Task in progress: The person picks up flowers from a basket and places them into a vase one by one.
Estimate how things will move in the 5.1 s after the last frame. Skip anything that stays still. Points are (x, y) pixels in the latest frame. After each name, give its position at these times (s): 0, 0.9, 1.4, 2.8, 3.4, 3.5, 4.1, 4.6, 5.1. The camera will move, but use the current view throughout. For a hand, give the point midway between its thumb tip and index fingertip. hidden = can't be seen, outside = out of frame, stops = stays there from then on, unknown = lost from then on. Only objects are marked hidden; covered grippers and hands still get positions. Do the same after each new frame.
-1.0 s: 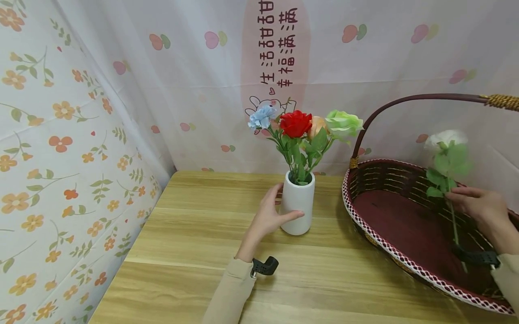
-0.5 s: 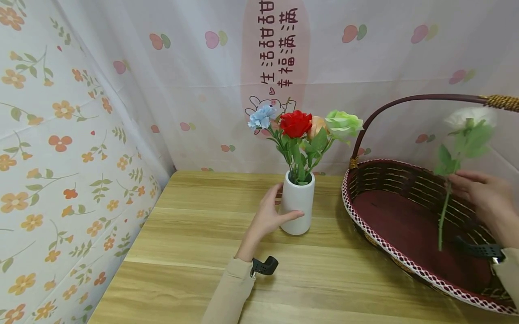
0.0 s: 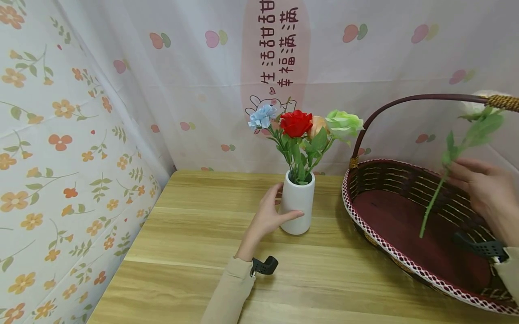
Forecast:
white rose with green stem: (456, 155) (438, 149) (415, 161) (384, 150) (400, 119) (402, 117) (406, 107) (395, 111) (377, 127)
right hand: (452, 160) (436, 157) (410, 171) (381, 165) (387, 134) (387, 131) (388, 120) (374, 127) (357, 141)

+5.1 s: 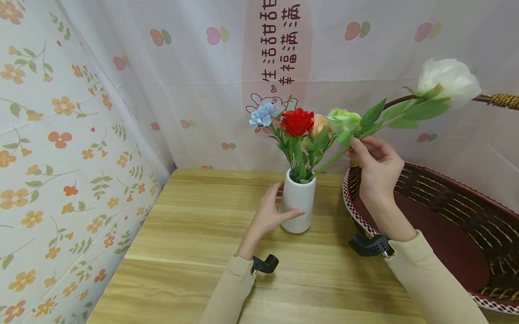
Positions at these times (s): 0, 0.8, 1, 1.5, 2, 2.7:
white rose with green stem: (379, 126) (358, 137) (354, 138) (348, 139) (341, 139) (339, 140)
right hand: (359, 140) (338, 154) (335, 156) (329, 160) (323, 162) (325, 166)

